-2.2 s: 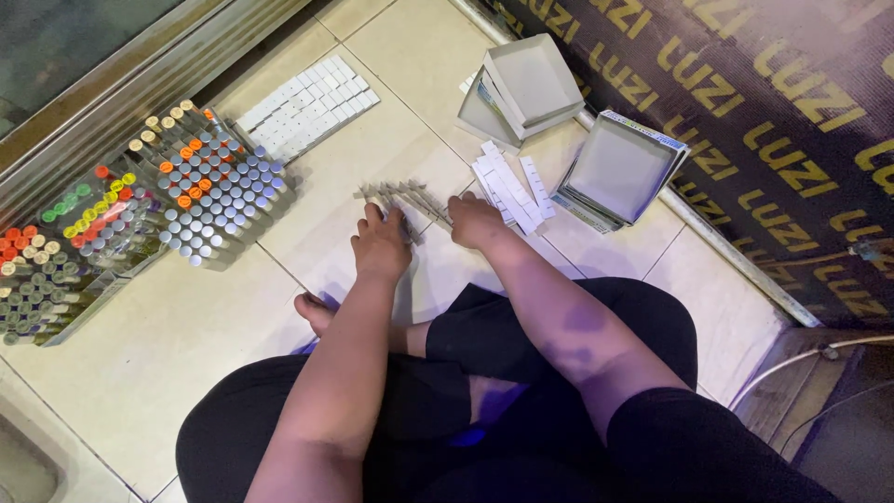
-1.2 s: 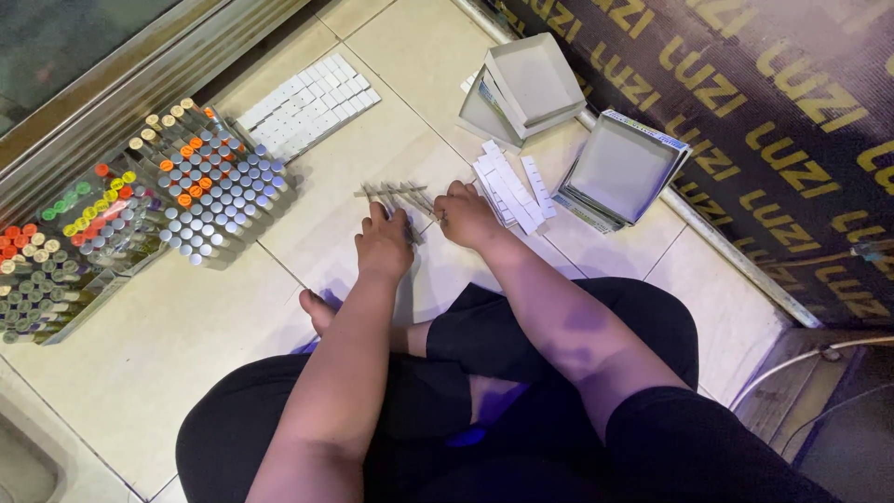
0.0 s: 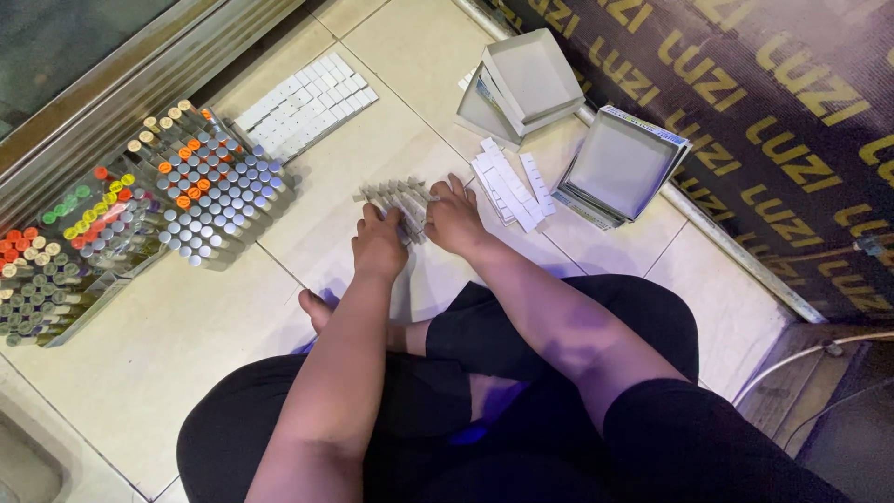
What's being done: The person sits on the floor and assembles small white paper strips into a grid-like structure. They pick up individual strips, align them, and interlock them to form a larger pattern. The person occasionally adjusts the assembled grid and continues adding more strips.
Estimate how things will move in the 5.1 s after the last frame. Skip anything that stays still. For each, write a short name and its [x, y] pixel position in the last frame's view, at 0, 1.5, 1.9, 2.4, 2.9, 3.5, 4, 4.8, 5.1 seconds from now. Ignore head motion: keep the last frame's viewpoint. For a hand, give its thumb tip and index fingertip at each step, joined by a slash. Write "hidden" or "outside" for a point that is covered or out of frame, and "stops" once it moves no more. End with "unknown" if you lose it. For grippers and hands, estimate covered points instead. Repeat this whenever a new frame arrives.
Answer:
left hand: [398, 246]/[398, 221] [384, 240]/[370, 223] [382, 244]/[373, 230] stops
right hand: [428, 228]/[432, 224] [397, 249]/[407, 246] [413, 226]/[418, 224] [413, 234]/[419, 231] [407, 238]/[418, 239] [421, 225]/[431, 224] [421, 222]/[427, 226] [435, 220]/[442, 221] [431, 224]/[441, 224]

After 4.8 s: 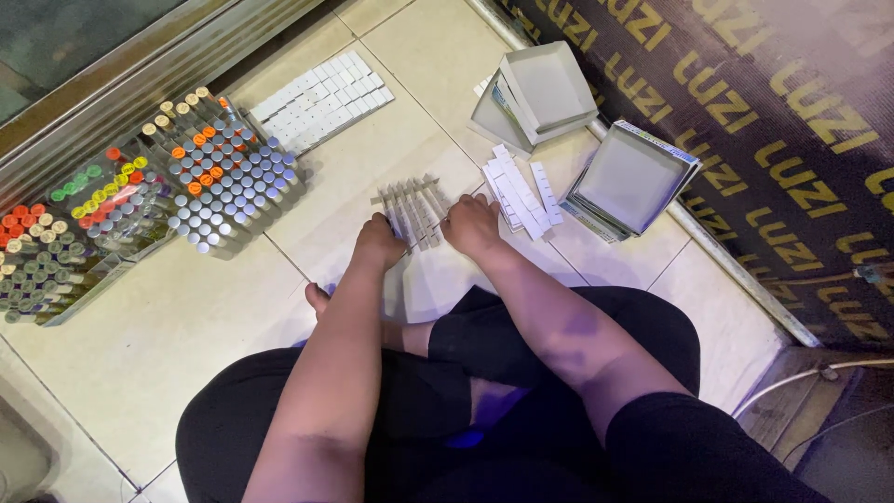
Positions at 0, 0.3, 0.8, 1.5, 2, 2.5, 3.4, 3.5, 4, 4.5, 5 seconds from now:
slotted white paper strip: hidden hidden hidden hidden [528, 196] [537, 203] [428, 227] [423, 236] [399, 209] [411, 187] [411, 191]
left hand: [400, 242]/[387, 230] [401, 241]/[387, 228] [401, 241]/[384, 225] [401, 243]/[385, 227] [395, 236]/[375, 221] [389, 248]/[380, 240] [390, 247]/[364, 203] [388, 244]/[381, 221] [361, 222]/[361, 217] [364, 211]/[363, 197] [379, 220]/[375, 213]
right hand: [444, 222]/[451, 223] [441, 225]/[450, 226] [452, 211]/[462, 211] [452, 231]/[458, 230] [507, 209]/[510, 208] [534, 203]/[542, 199] [476, 230]/[467, 224] [473, 238]/[465, 235] [440, 208]/[438, 200] [450, 179]/[445, 174] [446, 180]/[439, 177]

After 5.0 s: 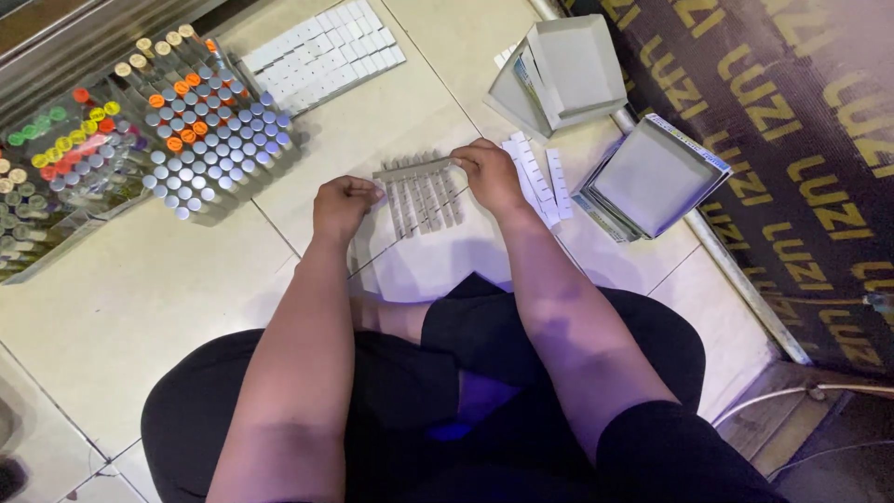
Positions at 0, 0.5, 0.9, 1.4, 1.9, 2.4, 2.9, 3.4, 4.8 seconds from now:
left hand: [378, 197]/[375, 189] [378, 194]/[377, 192] [391, 207]/[380, 198] [395, 213]/[381, 201] [396, 214]/[381, 201] [396, 213]/[379, 199] [397, 206]/[371, 193] stops

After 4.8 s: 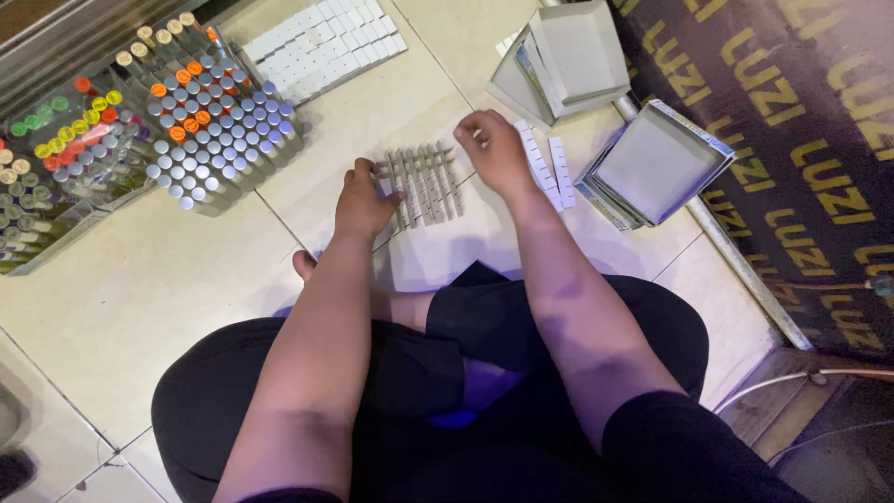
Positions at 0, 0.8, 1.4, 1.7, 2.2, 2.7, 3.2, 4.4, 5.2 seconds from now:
slotted white paper strip: hidden hidden hidden hidden hidden hidden [540, 169] [438, 173] [424, 163]
left hand: [403, 195]/[375, 172] [394, 192]/[366, 175] [395, 194]/[374, 182] [399, 193]/[376, 183] [399, 203]/[379, 196] [397, 200]/[380, 197] [395, 201]/[381, 199] [427, 188]/[414, 163] [396, 178]/[391, 162]
right hand: [457, 131]/[461, 128] [629, 166]/[615, 171] [548, 176]/[546, 174] [528, 184]/[537, 181] [520, 188]/[535, 179] [522, 176]/[538, 167] [530, 161]/[533, 158] [469, 173]/[465, 165] [463, 155]/[460, 149]

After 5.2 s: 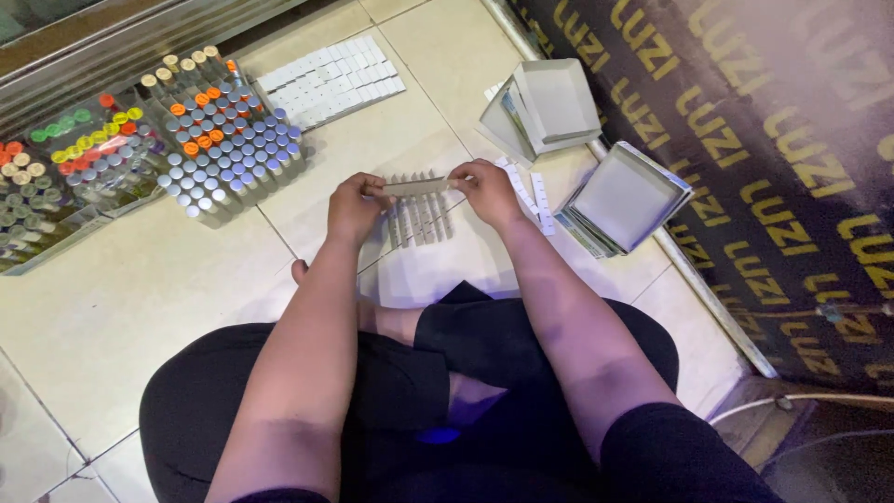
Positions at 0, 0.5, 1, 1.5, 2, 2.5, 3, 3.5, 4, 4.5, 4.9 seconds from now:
left hand: [390, 200]/[386, 185] [393, 228]/[370, 214] [397, 233]/[373, 217] [397, 235]/[373, 219] [399, 236]/[374, 220] stops
right hand: [453, 181]/[450, 176] [446, 189]/[444, 185] [445, 191]/[442, 186] [444, 191]/[441, 186] [444, 192]/[443, 188] [445, 194]/[442, 189] [448, 194]/[444, 191] [445, 198]/[441, 193] [449, 196]/[445, 191] [448, 197]/[441, 194] [445, 199]/[438, 194]

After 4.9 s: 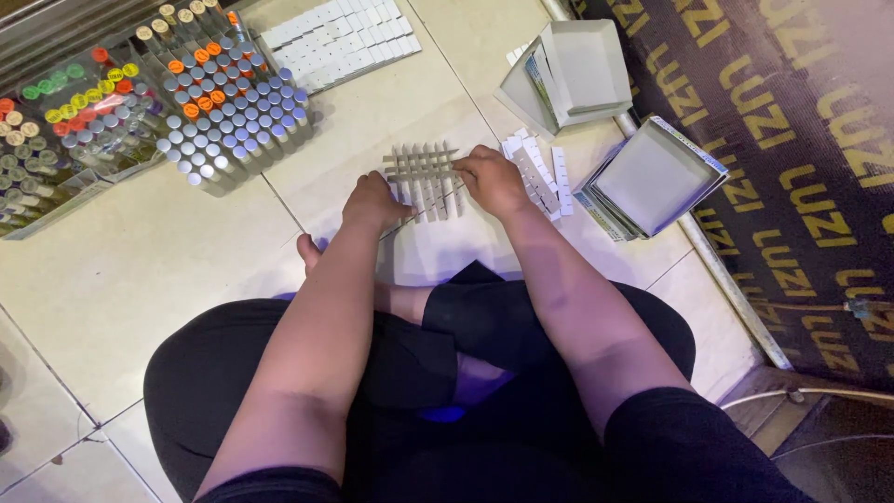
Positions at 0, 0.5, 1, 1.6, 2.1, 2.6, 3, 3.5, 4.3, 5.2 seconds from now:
left hand: [419, 215]/[384, 192] [418, 216]/[384, 193] [421, 212]/[380, 189] [449, 210]/[387, 190] [444, 213]/[387, 188] [442, 214]/[381, 184] stops

